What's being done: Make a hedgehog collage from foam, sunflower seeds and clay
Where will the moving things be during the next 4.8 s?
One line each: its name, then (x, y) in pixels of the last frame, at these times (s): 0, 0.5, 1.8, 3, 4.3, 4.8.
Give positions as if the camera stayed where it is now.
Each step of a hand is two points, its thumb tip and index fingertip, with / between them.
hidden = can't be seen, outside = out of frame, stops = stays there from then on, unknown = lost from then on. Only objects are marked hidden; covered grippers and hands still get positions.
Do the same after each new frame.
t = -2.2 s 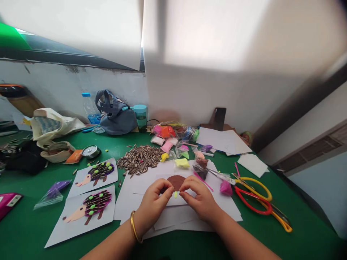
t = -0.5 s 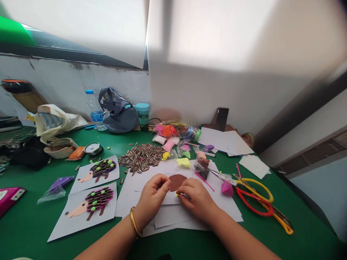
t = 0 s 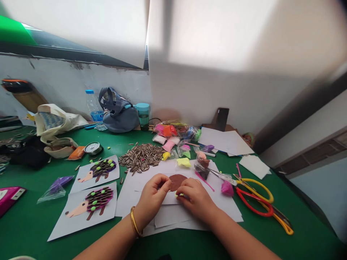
left hand: (172, 181)/(171, 186) (172, 181)/(171, 186) (171, 181)/(171, 187) (176, 188)/(174, 193) (177, 190)/(176, 196) (180, 190)/(178, 202)
right hand: (179, 196)/(177, 196) (177, 198)/(174, 195) (178, 201)/(174, 195) (182, 206)/(175, 202) (183, 195)/(179, 189) (182, 195)/(180, 196)

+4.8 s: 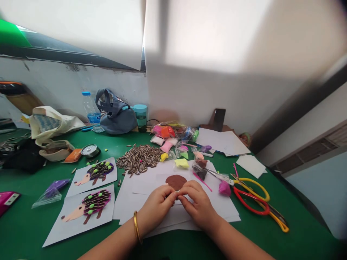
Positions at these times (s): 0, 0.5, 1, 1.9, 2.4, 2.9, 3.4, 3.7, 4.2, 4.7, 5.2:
left hand: (178, 191)/(176, 203) (183, 198)/(179, 201) (180, 195)/(177, 200) (180, 196)/(178, 203) (181, 196)/(179, 203) (180, 196)/(178, 200) (177, 192)/(176, 197) (174, 187)/(173, 192) (174, 186)/(173, 191) (176, 192)/(175, 195) (177, 196)/(176, 198)
right hand: (180, 196)/(178, 197) (182, 197)/(180, 198) (183, 197)/(179, 192) (185, 196)/(178, 193) (182, 198)/(181, 198) (185, 196)/(183, 199) (186, 194)/(185, 197) (186, 192)/(181, 192) (187, 193)/(178, 189) (187, 190)/(182, 188) (195, 181)/(190, 179)

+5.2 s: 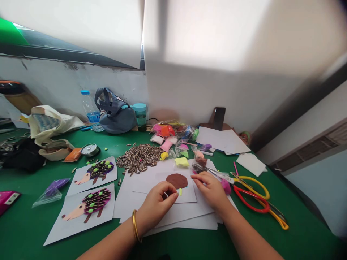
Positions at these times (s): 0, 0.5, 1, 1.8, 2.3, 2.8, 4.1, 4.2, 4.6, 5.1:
left hand: (177, 194)/(176, 197) (173, 194)/(175, 188) (175, 188)/(173, 185) (172, 186)/(173, 180) (171, 185)/(172, 180) (171, 187)/(173, 179) (171, 192)/(176, 177) (172, 192)/(176, 178) (171, 191)/(177, 178) (165, 183)/(169, 173)
right hand: (195, 179)/(190, 177) (185, 186)/(178, 181) (184, 194)/(176, 180) (184, 199)/(174, 181) (184, 200)/(174, 182) (185, 200)/(175, 181) (181, 201)/(174, 178) (181, 202)/(174, 178) (187, 193)/(176, 179) (189, 185)/(183, 179)

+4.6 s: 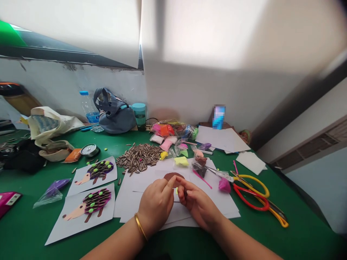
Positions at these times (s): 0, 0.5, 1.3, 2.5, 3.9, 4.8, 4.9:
left hand: (170, 191)/(177, 177) (164, 182)/(168, 172) (158, 208)/(166, 201) (162, 206)/(166, 204) stops
right hand: (186, 192)/(176, 179) (188, 184)/(183, 178) (189, 206)/(182, 204) (191, 204)/(186, 206) (187, 206)/(185, 207) (175, 193)/(176, 196) (175, 194)/(175, 196)

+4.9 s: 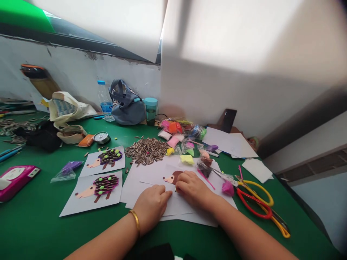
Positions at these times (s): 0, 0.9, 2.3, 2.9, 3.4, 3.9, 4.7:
left hand: (166, 198)/(169, 197) (166, 198)/(169, 197) (166, 198)/(169, 197) (165, 199)/(169, 196) (165, 199)/(170, 196) (168, 189)/(176, 184) (185, 180)/(185, 171)
right hand: (178, 188)/(178, 191) (176, 188)/(177, 189) (176, 189)/(175, 186) (184, 195)/(177, 193) (185, 197)/(175, 191) (194, 188)/(186, 182) (183, 188)/(182, 190)

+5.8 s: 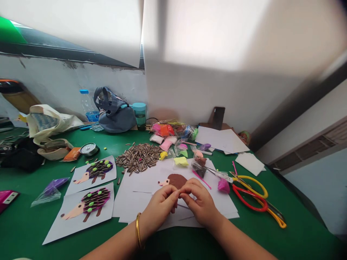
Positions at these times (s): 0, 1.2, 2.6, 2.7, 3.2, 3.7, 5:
left hand: (181, 190)/(178, 202) (180, 189)/(179, 199) (183, 195)/(180, 198) (182, 194)/(179, 199) (175, 184)/(173, 190) (175, 185)/(174, 190) (187, 221)/(186, 224)
right hand: (182, 194)/(181, 197) (182, 194)/(181, 195) (186, 196)/(181, 197) (186, 195)/(183, 196) (184, 193)/(183, 193) (183, 196)/(179, 197) (193, 207)/(185, 198)

